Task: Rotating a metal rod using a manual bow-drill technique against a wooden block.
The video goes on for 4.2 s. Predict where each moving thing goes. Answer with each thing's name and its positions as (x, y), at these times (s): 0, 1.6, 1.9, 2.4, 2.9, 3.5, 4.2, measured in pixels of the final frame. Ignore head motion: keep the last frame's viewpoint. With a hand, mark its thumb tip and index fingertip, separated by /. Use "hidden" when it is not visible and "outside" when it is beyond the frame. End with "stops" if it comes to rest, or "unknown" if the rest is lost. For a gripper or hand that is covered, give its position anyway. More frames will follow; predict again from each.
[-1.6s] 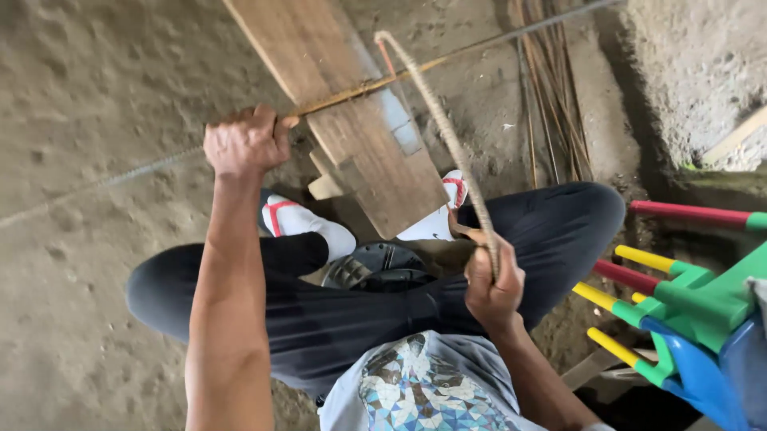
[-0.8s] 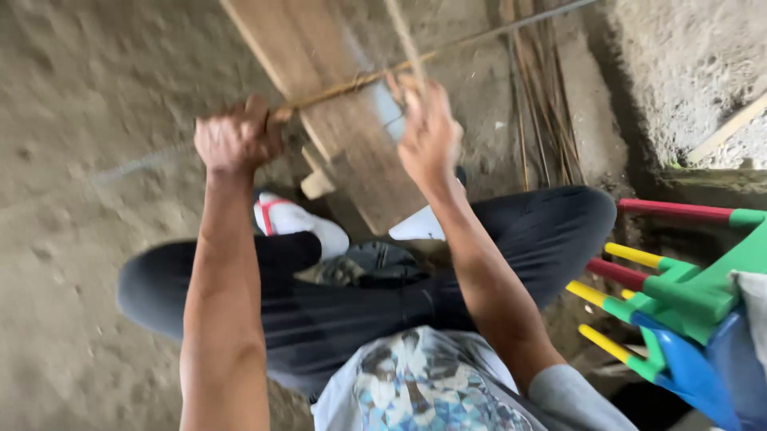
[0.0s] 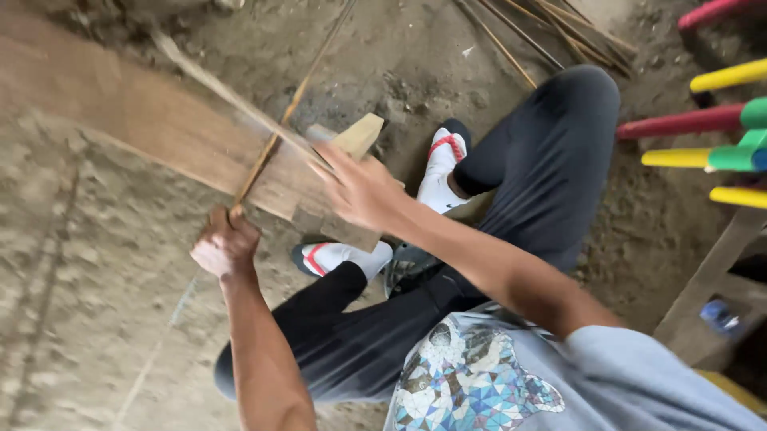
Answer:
bow-shaped hacksaw with rebar frame: (246, 108) (281, 103) (282, 137) (247, 114) (251, 104) (239, 121) (308, 136)
left hand: (235, 207)/(228, 220) (231, 210)/(225, 221) (228, 213)/(221, 226) (234, 211)/(223, 221) (233, 211)/(225, 221) (235, 208)/(231, 219) (211, 219)/(224, 230)
right hand: (331, 177)/(314, 155) (368, 158)/(345, 150) (366, 208)/(351, 185) (306, 160)/(297, 129) (288, 139)/(278, 126) (282, 159)/(273, 148) (407, 215)/(402, 209)

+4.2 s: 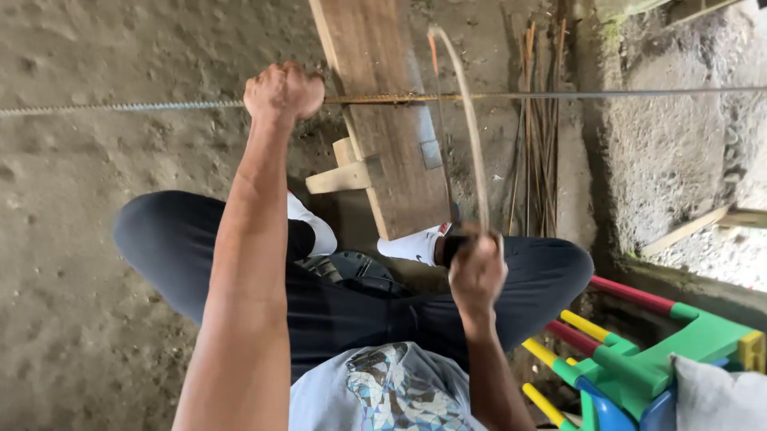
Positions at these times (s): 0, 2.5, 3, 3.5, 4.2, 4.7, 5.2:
bow-shaped hacksaw with rebar frame: (472, 126) (472, 140) (471, 97) (465, 56) (473, 92) (469, 65) (461, 54)
left hand: (303, 85)/(301, 104) (311, 71)/(299, 87) (305, 74)/(291, 77) (311, 67)/(298, 84) (305, 61)/(295, 89) (307, 60)/(292, 88) (308, 55)/(290, 84)
right hand: (479, 239)/(473, 232) (487, 254)/(466, 251) (463, 218)/(464, 200) (472, 145)/(486, 126) (489, 203)/(478, 198) (471, 145)/(459, 138) (465, 127)/(448, 122)

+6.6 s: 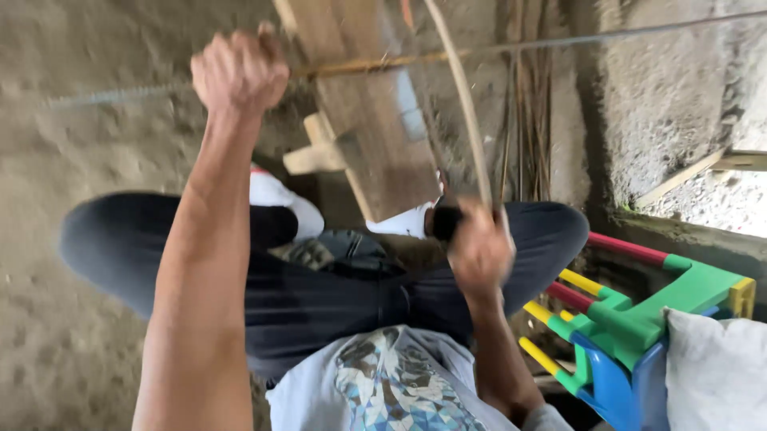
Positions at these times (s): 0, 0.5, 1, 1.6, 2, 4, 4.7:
bow-shaped hacksaw with rebar frame: (466, 98) (451, 40) (453, 22) (455, 33) (465, 92) (460, 47) (462, 42)
left hand: (266, 31)/(254, 78) (265, 28)/(250, 62) (265, 27)/(253, 64) (266, 32)/(257, 74) (268, 29)/(261, 83) (268, 33)/(260, 74) (293, 54)/(269, 82)
right hand: (494, 208)/(464, 202) (464, 148)/(471, 126) (458, 95)/(449, 86) (457, 89)/(435, 88) (490, 218)/(471, 216) (494, 172)/(472, 151) (479, 131)/(458, 120)

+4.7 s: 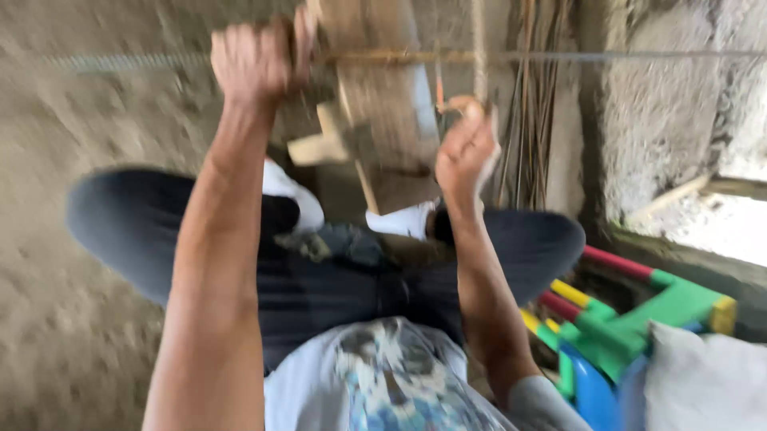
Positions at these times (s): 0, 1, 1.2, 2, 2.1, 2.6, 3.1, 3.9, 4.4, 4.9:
bow-shaped hacksaw with rebar frame: (478, 36) (469, 50) (474, 84) (473, 18) (474, 15) (475, 23) (472, 27) (475, 12) outside (475, 3)
left hand: (308, 32)/(280, 59) (317, 57)/(284, 51) (312, 60)/(286, 53) (319, 60)/(293, 48) (318, 56)/(288, 50) (304, 63)/(285, 59) (317, 58)/(293, 41) (316, 52)/(286, 53) stops
right hand: (487, 127)/(467, 114) (465, 172)/(464, 153) (484, 192)/(463, 182) (474, 85)/(450, 82) (474, 144)/(481, 125) (476, 101)/(454, 98) (492, 134)/(460, 121) (474, 116)/(488, 93) (473, 91)/(463, 83) (474, 95)/(456, 94)

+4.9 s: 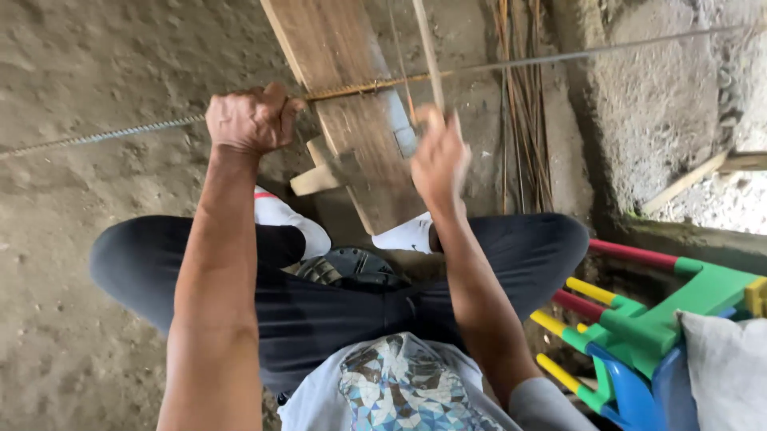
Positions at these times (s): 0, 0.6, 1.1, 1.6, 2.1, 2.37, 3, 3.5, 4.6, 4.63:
bow-shaped hacksaw with rebar frame: (427, 41) (432, 48) (454, 118) (457, 147) (446, 115) (443, 76) (434, 59) (456, 144) (448, 130) (451, 142)
right hand: (439, 120)/(425, 121) (451, 141)/(447, 126) (464, 214)/(458, 219) (462, 256)/(463, 245) (453, 228)/(459, 217) (447, 174)/(445, 166) (448, 176)/(442, 176) (455, 243)/(458, 237) (468, 230)/(453, 226) (473, 246)/(457, 240)

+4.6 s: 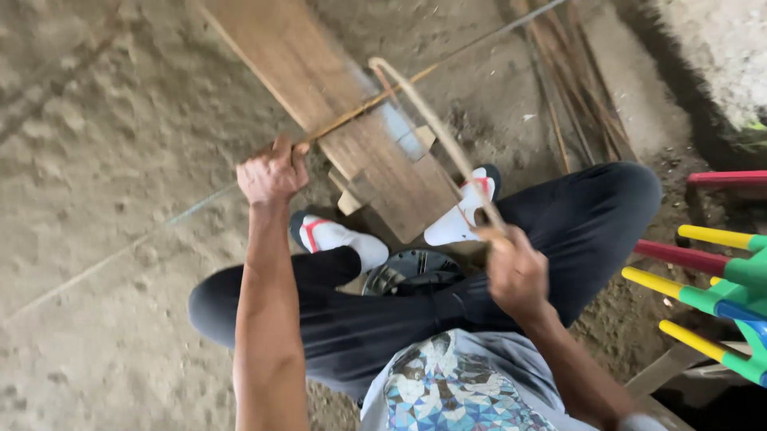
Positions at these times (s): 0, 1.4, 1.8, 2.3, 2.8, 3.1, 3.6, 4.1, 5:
bow-shaped hacksaw with rebar frame: (442, 135) (414, 85) (429, 109) (400, 83) (394, 51) (434, 121) (448, 134) (417, 96) (401, 67)
right hand: (495, 234)/(478, 231) (461, 195)/(450, 185) (473, 209)/(464, 205) (451, 181)/(438, 181) (436, 134)/(426, 143) (486, 218)/(467, 219) (484, 235)/(485, 225) (469, 199)/(459, 196) (444, 156)/(434, 157)

